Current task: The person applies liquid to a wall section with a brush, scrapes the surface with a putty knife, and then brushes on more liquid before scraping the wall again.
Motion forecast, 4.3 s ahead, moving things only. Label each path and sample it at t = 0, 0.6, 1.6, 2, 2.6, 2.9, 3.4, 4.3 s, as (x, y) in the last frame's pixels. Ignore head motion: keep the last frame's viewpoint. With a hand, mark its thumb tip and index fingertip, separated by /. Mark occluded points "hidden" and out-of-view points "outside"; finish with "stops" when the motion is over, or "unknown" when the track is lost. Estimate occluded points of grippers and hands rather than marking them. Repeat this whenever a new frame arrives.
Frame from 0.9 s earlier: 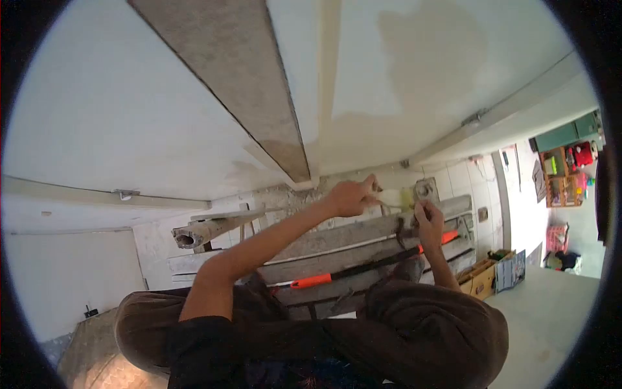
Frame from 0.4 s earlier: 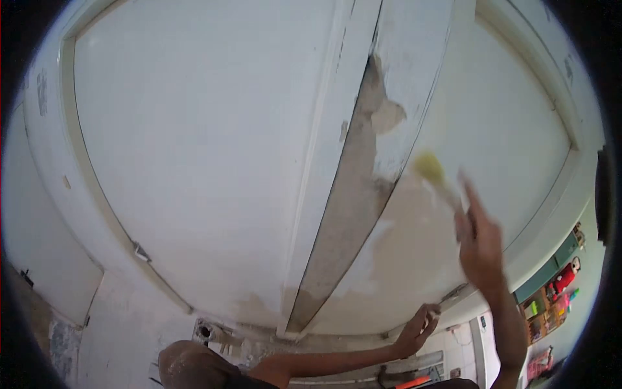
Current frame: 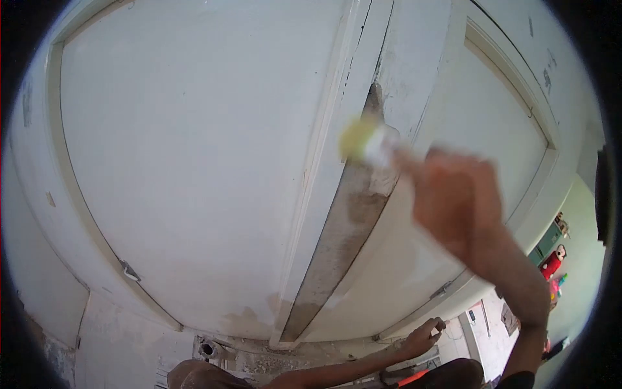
paintbrush with yellow bristles and red handle: (384, 150) (403, 100) (393, 129) (405, 93) (397, 141) (414, 146) (409, 165) (409, 113)
left hand: (439, 334)/(442, 324) (447, 308)/(449, 301) (448, 291)/(448, 288) (445, 291)/(445, 289) (440, 289)/(440, 287) (438, 289)/(437, 286) (439, 289)/(437, 286) (433, 285)/(430, 282)
right hand: (426, 158)/(412, 140) (434, 140)/(436, 147) (430, 146)/(429, 146) (431, 154)/(429, 158) (440, 166)/(438, 169) (448, 180)/(440, 175) (442, 192)/(433, 179) (438, 153)/(430, 140)

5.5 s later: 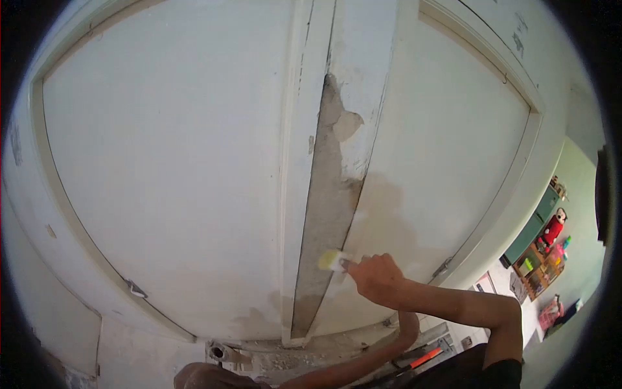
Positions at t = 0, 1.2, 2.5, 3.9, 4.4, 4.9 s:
paintbrush with yellow bristles and red handle: (341, 263) (376, 217) (430, 149) (361, 246) (375, 337) (378, 366)
left hand: (407, 294)/(405, 290) (398, 301)/(396, 298) (401, 293)/(400, 292) (403, 282)/(401, 281) (389, 282)/(387, 283) (396, 293)/(396, 292)
right hand: (361, 271)/(347, 257) (393, 245)/(385, 223) (415, 186)/(429, 166) (369, 255)/(367, 247) (406, 335)/(408, 331) (392, 358)/(395, 352)

